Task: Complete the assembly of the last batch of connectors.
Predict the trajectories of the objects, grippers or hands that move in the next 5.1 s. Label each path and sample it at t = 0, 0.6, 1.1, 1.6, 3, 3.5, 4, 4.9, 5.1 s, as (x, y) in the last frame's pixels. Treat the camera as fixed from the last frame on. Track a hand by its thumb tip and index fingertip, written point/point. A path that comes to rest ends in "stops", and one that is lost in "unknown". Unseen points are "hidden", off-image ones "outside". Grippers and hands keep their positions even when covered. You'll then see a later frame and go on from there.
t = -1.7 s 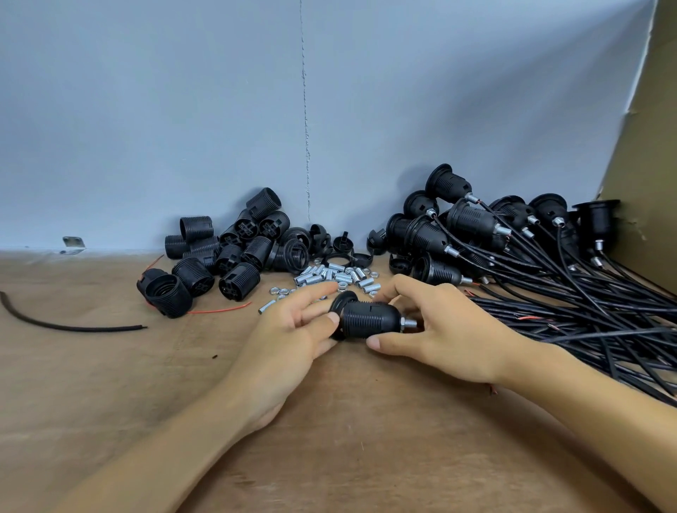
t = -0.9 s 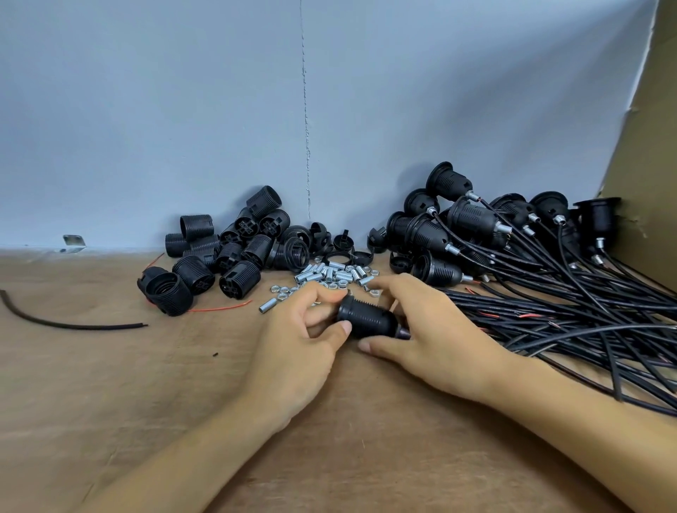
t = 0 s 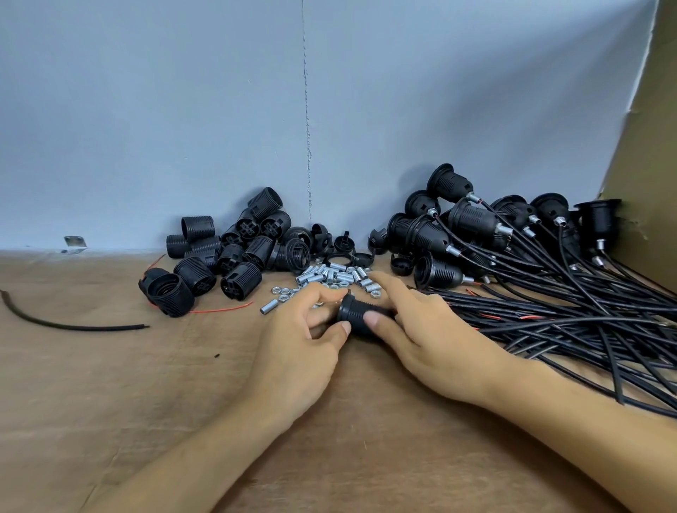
assembled black lamp socket with cable: (366, 317) (379, 283) (383, 281) (378, 297) (479, 185) stops
black plastic shade ring: (297, 255) (297, 255) (297, 255) (297, 255) (297, 255) (302, 244) (376, 331) stops
threaded metal tube: hidden hidden hidden hidden hidden hidden hidden (318, 302) (346, 305)
small metal hex nut: hidden hidden hidden hidden hidden hidden (337, 303) (351, 293) (360, 299)
left hand: (346, 326)/(356, 303) (359, 309)/(349, 309) (367, 299)/(346, 274) (379, 307)/(343, 270) (331, 304)/(321, 297) (275, 298)/(267, 285) (293, 314)/(298, 291) (326, 296)/(323, 294) (345, 310)/(352, 301)
right hand: (361, 323)/(363, 272) (400, 276)/(387, 264) (397, 280)/(386, 259) (394, 290)/(381, 269) (305, 256)/(320, 244) (309, 230)/(312, 247) (336, 299)/(355, 302) (352, 300)/(350, 284) (362, 309)/(356, 289)

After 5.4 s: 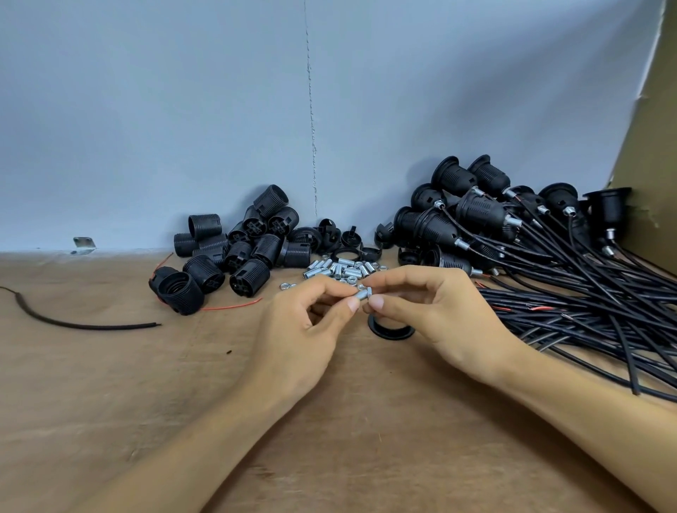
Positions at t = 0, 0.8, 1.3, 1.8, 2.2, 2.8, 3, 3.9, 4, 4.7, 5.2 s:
threaded metal tube: (361, 295) (360, 297) (362, 297) (362, 294) (365, 294) (364, 295) (365, 299) (376, 310) (371, 302) (360, 295) (361, 299)
small metal hex nut: (368, 292) (366, 294) (369, 293) (368, 290) (370, 288) (369, 292) (370, 295) (382, 307) (377, 301) (365, 293) (365, 297)
left hand: (357, 302)/(363, 295) (356, 300)/(364, 293) (355, 299)/(364, 297) (355, 298)/(363, 299) (360, 304)/(368, 301) (359, 297)/(373, 301) (359, 295)/(376, 307) (372, 311)/(380, 309) (369, 307)/(375, 303) (364, 297)/(358, 302) (366, 301)/(358, 305)
right hand: (373, 303)/(365, 285) (372, 298)/(363, 293) (375, 298)/(362, 288) (374, 295)/(362, 288) (374, 287)/(365, 293) (375, 296)/(362, 290) (375, 297)/(364, 295) (382, 271)/(403, 328) (391, 263)/(399, 316) (398, 250)/(381, 318) (403, 257)/(392, 290)

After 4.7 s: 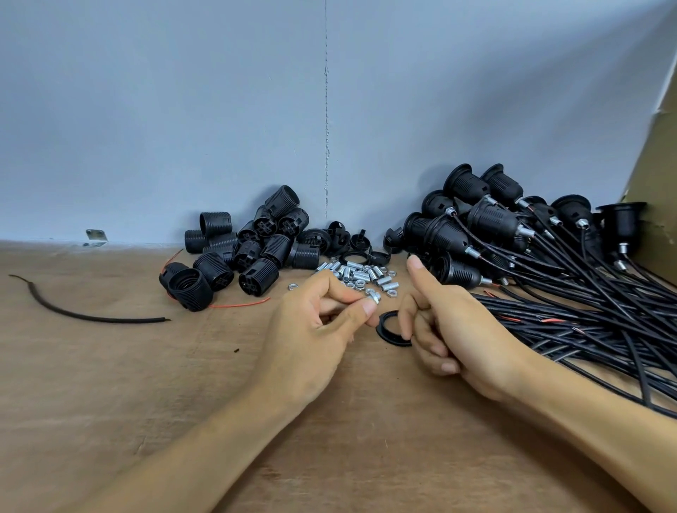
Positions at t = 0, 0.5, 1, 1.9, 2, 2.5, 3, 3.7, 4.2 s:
threaded metal tube: (371, 299) (371, 303) (359, 305) (373, 306) (371, 306) (368, 303) (368, 314) (370, 305) (373, 312)
small metal hex nut: (376, 297) (375, 301) (363, 304) (379, 305) (377, 305) (371, 300) (373, 312) (375, 303) (377, 311)
black plastic socket cap: (379, 258) (379, 258) (384, 272) (395, 301) (392, 302) (386, 293) (392, 344) (391, 297) (393, 309)
left hand: (374, 301)/(369, 305) (376, 305)/(369, 308) (350, 306)/(350, 308) (364, 301)/(369, 310) (364, 303)/(368, 311) (363, 306)/(364, 306) (359, 318)/(361, 316) (362, 306)/(363, 311) (363, 314)/(366, 318)
right hand: (411, 256)/(391, 322) (414, 263)/(402, 295) (383, 256)/(389, 262) (402, 309)/(388, 282) (401, 312)/(386, 284) (411, 271)/(402, 340) (375, 358)/(383, 337) (404, 304)/(397, 311) (394, 310)/(376, 295)

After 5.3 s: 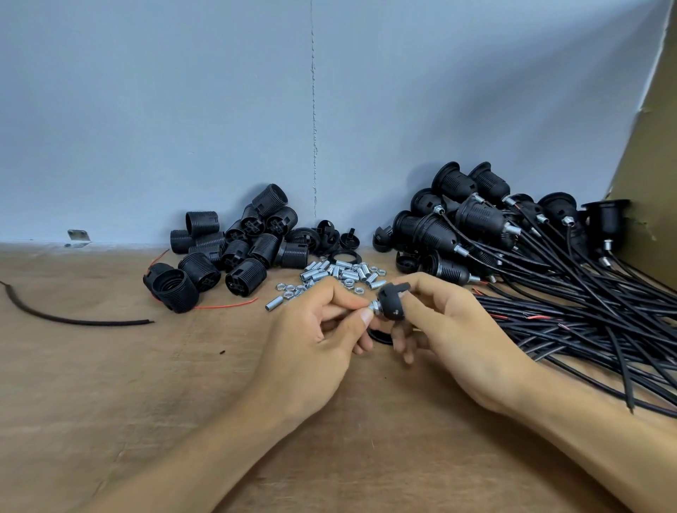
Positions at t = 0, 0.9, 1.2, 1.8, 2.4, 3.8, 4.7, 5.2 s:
threaded metal tube: (371, 308) (367, 309) (364, 307) (372, 324) (375, 324) (358, 311) (362, 314) (348, 302)
small metal hex nut: (377, 307) (371, 307) (369, 305) (376, 323) (380, 323) (361, 310) (365, 313) (352, 301)
black plastic socket cap: (391, 301) (386, 300) (379, 298) (391, 327) (394, 322) (373, 306) (376, 310) (365, 300)
left hand: (364, 313)/(365, 315) (356, 312)/(358, 316) (355, 310)/(357, 314) (363, 322)/(364, 329) (367, 324)/(369, 330) (353, 313)/(355, 310) (355, 314)/(361, 309) (346, 306)/(355, 294)
right hand: (394, 287)/(377, 302) (385, 298)/(376, 301) (390, 287)/(387, 310) (385, 297)/(382, 310) (392, 286)/(388, 327) (447, 316)/(437, 306) (449, 301)/(440, 296) (405, 309)/(395, 303)

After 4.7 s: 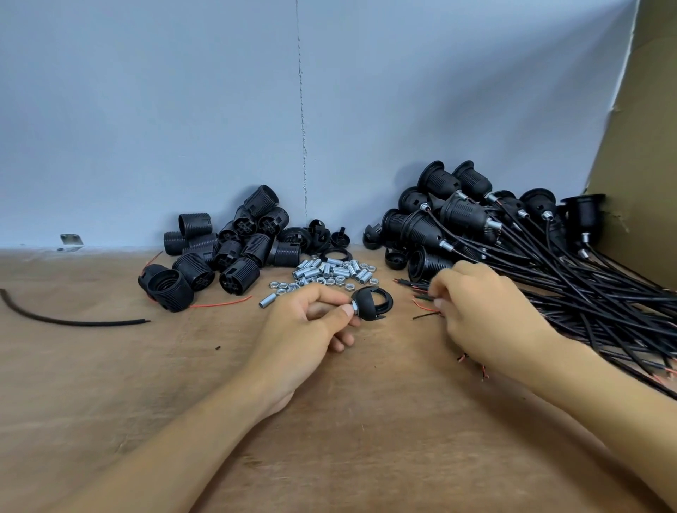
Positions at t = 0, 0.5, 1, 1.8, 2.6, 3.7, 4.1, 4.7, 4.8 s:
threaded metal tube: (351, 308) (338, 297) (346, 302) (337, 292) (305, 271) (380, 314) (374, 313) stops
small metal hex nut: (354, 307) (341, 295) (349, 302) (340, 292) (309, 271) (373, 317) stops
black plastic socket cap: (365, 304) (354, 294) (362, 303) (353, 292) (320, 272) (362, 321) (358, 317) stops
black two-wire cable: hidden (413, 301) (416, 305) (420, 307) (400, 297) (403, 305) (424, 296) (390, 318) (389, 317)
left hand: (345, 308)/(351, 303) (336, 300)/(345, 289) (342, 301)/(350, 301) (337, 293)/(344, 292) (308, 266)/(315, 274) (392, 325)/(378, 303) (363, 333)/(357, 292) (314, 306)/(324, 269) (293, 291)/(302, 260)
right hand: (434, 294)/(426, 289) (392, 302)/(382, 296) (390, 306)/(380, 304) (393, 300)/(385, 290) (407, 280)/(399, 295) (402, 298)/(407, 302) (439, 282)/(446, 286) (359, 325)/(344, 295) (359, 326)/(344, 297)

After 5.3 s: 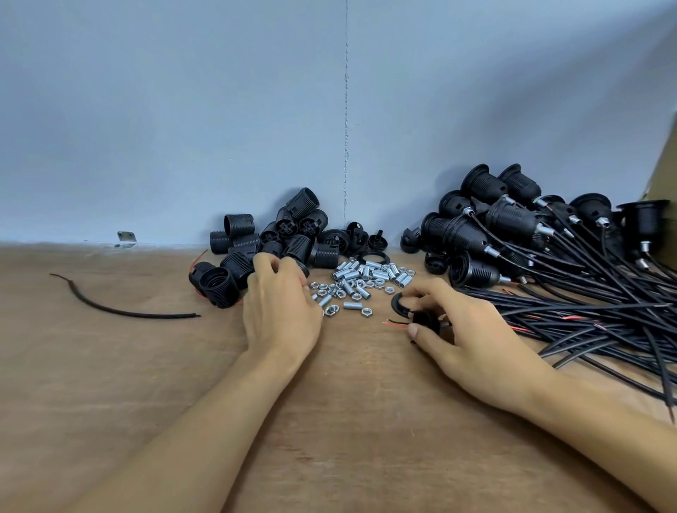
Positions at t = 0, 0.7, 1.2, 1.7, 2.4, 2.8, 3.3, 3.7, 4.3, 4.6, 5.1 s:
black plastic socket cap: (425, 323) (452, 324) (455, 342) (459, 332) (465, 324) (465, 325) (464, 325) (464, 330) (464, 329) (465, 330) (463, 334)
black two-wire cable: (446, 325) (475, 323) (421, 351) (424, 333) (428, 318) (428, 320) (429, 320) (436, 325) (448, 327) (451, 329) (450, 333)
black threaded socket body: (279, 270) (387, 318) (384, 308) (378, 320) (387, 330) (391, 333) (390, 332) (391, 333) (389, 332) (391, 335) (393, 339)
left hand: (299, 287)/(302, 282) (389, 332)/(400, 286) (391, 328)/(394, 285) (385, 350)/(400, 307) (399, 352)/(406, 316) (402, 351)/(414, 318) (401, 352)/(416, 318) (403, 350)/(419, 313) (408, 357)/(422, 310) (411, 363)/(426, 316) (415, 367)/(425, 322)
right hand: (405, 331)/(402, 305) (433, 311)/(436, 319) (422, 347)/(427, 353) (428, 330)/(432, 336) (423, 325)/(428, 331) (421, 327)/(426, 332) (421, 326)/(427, 333) (423, 330)/(430, 337) stops

